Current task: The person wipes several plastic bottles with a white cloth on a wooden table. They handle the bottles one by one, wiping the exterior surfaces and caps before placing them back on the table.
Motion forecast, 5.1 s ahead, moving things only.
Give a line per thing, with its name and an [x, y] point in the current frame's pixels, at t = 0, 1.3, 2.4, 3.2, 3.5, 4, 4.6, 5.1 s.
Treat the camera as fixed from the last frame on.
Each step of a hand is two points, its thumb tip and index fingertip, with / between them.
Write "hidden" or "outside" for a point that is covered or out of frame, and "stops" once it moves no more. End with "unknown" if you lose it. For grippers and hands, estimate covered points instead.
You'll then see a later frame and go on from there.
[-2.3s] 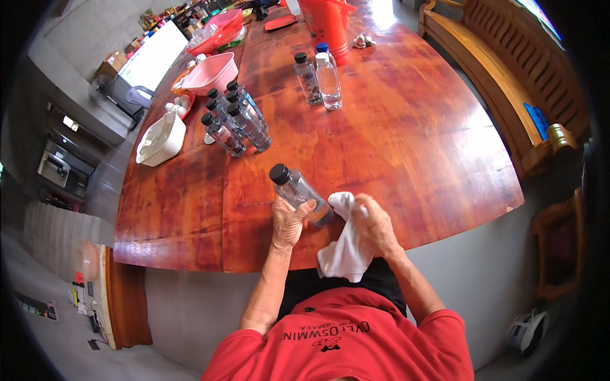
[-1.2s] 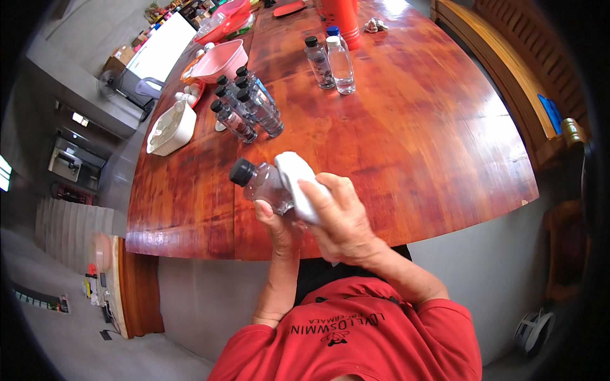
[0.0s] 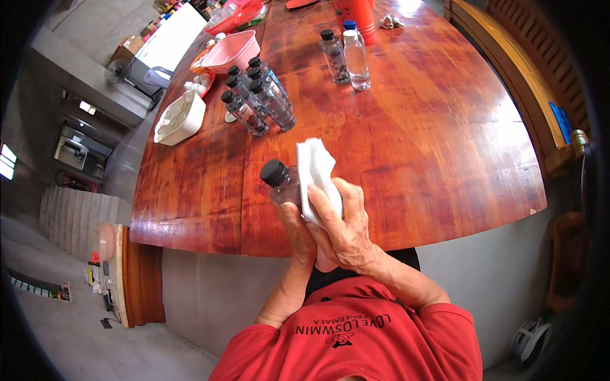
white cloth: [317, 181] [339, 189] [379, 187] [378, 185] [378, 185] [380, 185] [369, 182] [364, 166]
clear bottle with black cap: [287, 188] [309, 186] [294, 76] stops
clear bottle with black cap: [335, 57] [335, 57] [335, 57] [335, 57] [328, 59] [337, 119] [346, 162] [350, 161]
left hand: [288, 207]/[290, 177] [328, 199]/[299, 175] [304, 69]/[281, 70] [335, 73]/[312, 56] [338, 70]/[328, 60] [351, 131]/[335, 116] [376, 180]/[352, 150] [336, 158]/[375, 155]
right hand: [311, 221]/[312, 190] [339, 202]/[338, 180] [380, 175]/[381, 159] [378, 176]/[380, 161] [374, 177]/[378, 160] [383, 171]/[384, 155] [365, 140]/[355, 131] [354, 189]/[373, 149]

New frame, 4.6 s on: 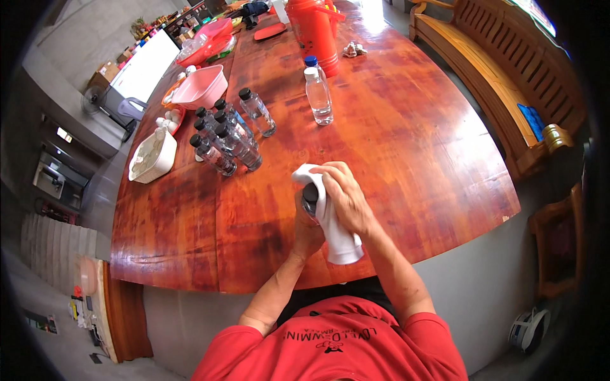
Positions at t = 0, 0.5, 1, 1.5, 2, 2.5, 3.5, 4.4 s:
white cloth: [333, 219] [327, 205] [309, 163] [321, 205] [327, 184] [338, 205] [335, 255] [309, 245]
clear bottle with black cap: [311, 201] [315, 199] [321, 210] [326, 220] [323, 202] [300, 210] [286, 238] [289, 236]
left hand: [341, 215]/[316, 188] [302, 196]/[339, 191] [338, 205]/[321, 186] [348, 220]/[338, 207] [347, 213]/[319, 191] [312, 214]/[298, 194] [252, 251]/[283, 210] [299, 237]/[298, 215]
right hand: [327, 180]/[317, 172] [319, 227]/[334, 189] [317, 198]/[312, 170] [299, 196]/[299, 187] [318, 193]/[311, 175] [351, 204]/[350, 193] [332, 225]/[319, 222] [304, 222]/[297, 199]

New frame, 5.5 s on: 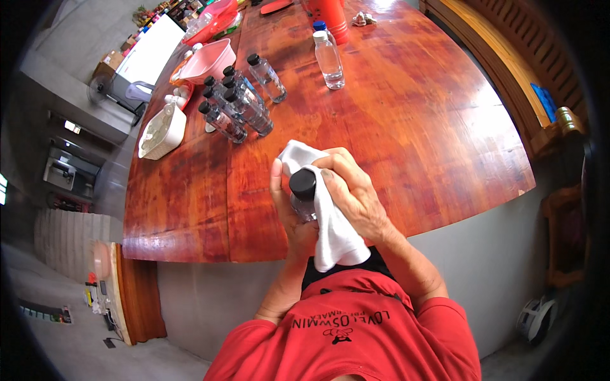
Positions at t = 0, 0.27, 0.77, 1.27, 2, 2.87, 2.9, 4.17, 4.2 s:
white cloth: [329, 214] [328, 209] [347, 239] [338, 207] [323, 181] [345, 236] [344, 236] [318, 194] [317, 194]
clear bottle with black cap: [304, 197] [306, 204] [329, 225] [326, 209] [303, 189] [280, 196] [280, 196] [309, 210] [307, 208]
left hand: [332, 204]/[272, 167] [333, 212]/[287, 161] [342, 259]/[338, 190] [354, 235]/[323, 184] [316, 222]/[316, 183] [254, 218]/[286, 173] [256, 219]/[284, 172] [320, 212]/[311, 185] [320, 209]/[312, 184]
right hand: [324, 180]/[316, 171] [323, 219]/[331, 187] [331, 237]/[321, 209] [323, 219]/[319, 185] [308, 205]/[322, 166] [342, 182]/[302, 188] [341, 185]/[304, 191] [309, 222]/[296, 183] [308, 218]/[298, 181]

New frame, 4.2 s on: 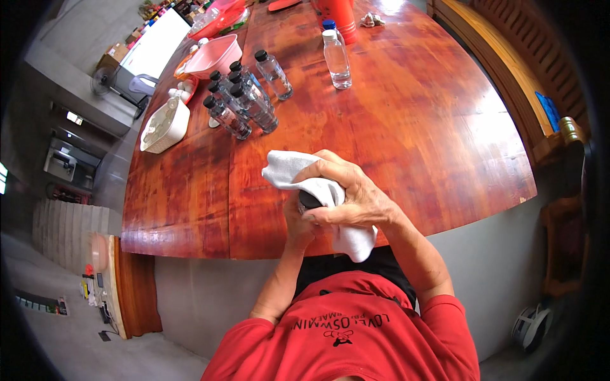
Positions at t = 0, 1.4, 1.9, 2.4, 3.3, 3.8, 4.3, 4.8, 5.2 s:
white cloth: [322, 192] [337, 182] [341, 217] [326, 207] [342, 226] [331, 241] [376, 189] stops
clear bottle with black cap: [311, 207] [326, 188] [315, 179] [296, 182] [295, 200] [280, 184] [295, 102] [273, 84] [275, 87]
left hand: [324, 208]/[316, 183] [352, 206]/[329, 172] [310, 189]/[300, 166] [304, 194]/[293, 173] [292, 193]/[281, 183] [281, 187]/[266, 169] [311, 103]/[285, 95] [288, 79]/[259, 80] [289, 88]/[253, 87]
right hand: [312, 217]/[303, 180] [323, 151]/[318, 165] [340, 196]/[340, 185] [320, 202]/[321, 179] [339, 234]/[341, 210] [332, 216]/[325, 206] [384, 180]/[384, 165] stops

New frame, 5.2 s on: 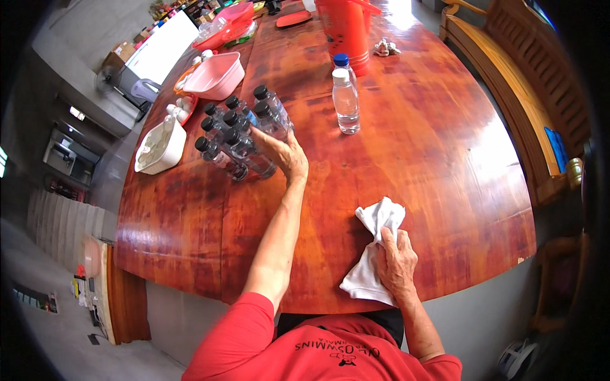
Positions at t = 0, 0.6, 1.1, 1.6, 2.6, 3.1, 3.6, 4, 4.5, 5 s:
white cloth: [373, 252] [373, 251] [373, 253] [333, 252] [318, 279] [337, 251] [354, 262] [333, 251] [327, 278] [323, 269]
clear bottle with white cap: [346, 103] [343, 101] [331, 202] [320, 253] hidden hidden [321, 254] [313, 249] [313, 263] [295, 255]
left hand: [292, 130]/[252, 128] [359, 106]/[333, 91] [345, 211]/[326, 185] [339, 260]/[324, 236] [344, 267]/[338, 237] [353, 265]/[336, 233] [334, 268]/[310, 229] [324, 249]/[305, 223] [309, 259]/[304, 228] [268, 247]/[289, 225]
right hand: [384, 247]/[385, 229] [378, 249]/[384, 233] [384, 244]/[390, 228] [339, 248]/[335, 229] [315, 256]/[315, 238] [333, 219]/[333, 214] [364, 248]/[363, 240] [335, 218]/[330, 215] [343, 245]/[342, 242] [324, 228]/[328, 229]

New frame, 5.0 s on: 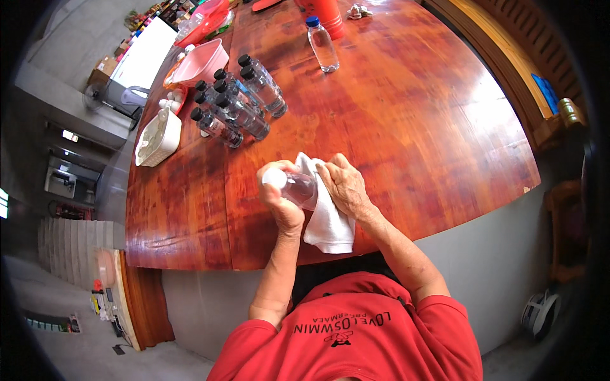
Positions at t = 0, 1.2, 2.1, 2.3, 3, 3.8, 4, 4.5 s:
white cloth: [326, 211] [322, 232] [333, 215] [335, 225] [318, 206] [332, 221] [329, 239] [344, 219]
clear bottle with white cap: [293, 187] [274, 201] [287, 198] [284, 199] [280, 209] [274, 203] [277, 201] [300, 190]
left hand: [266, 185]/[284, 166] [223, 192]/[244, 176] [247, 191]/[256, 171] [252, 199]/[251, 175] [238, 219]/[270, 182] [224, 204]/[262, 177] [226, 200]/[264, 173] [321, 195]/[288, 166]
right hand: [320, 169]/[324, 172] [327, 223]/[328, 192] [359, 191]/[333, 178] [356, 179]/[327, 190] [318, 236]/[319, 207] [324, 221]/[333, 188] [331, 223]/[329, 193] [361, 198]/[352, 179]

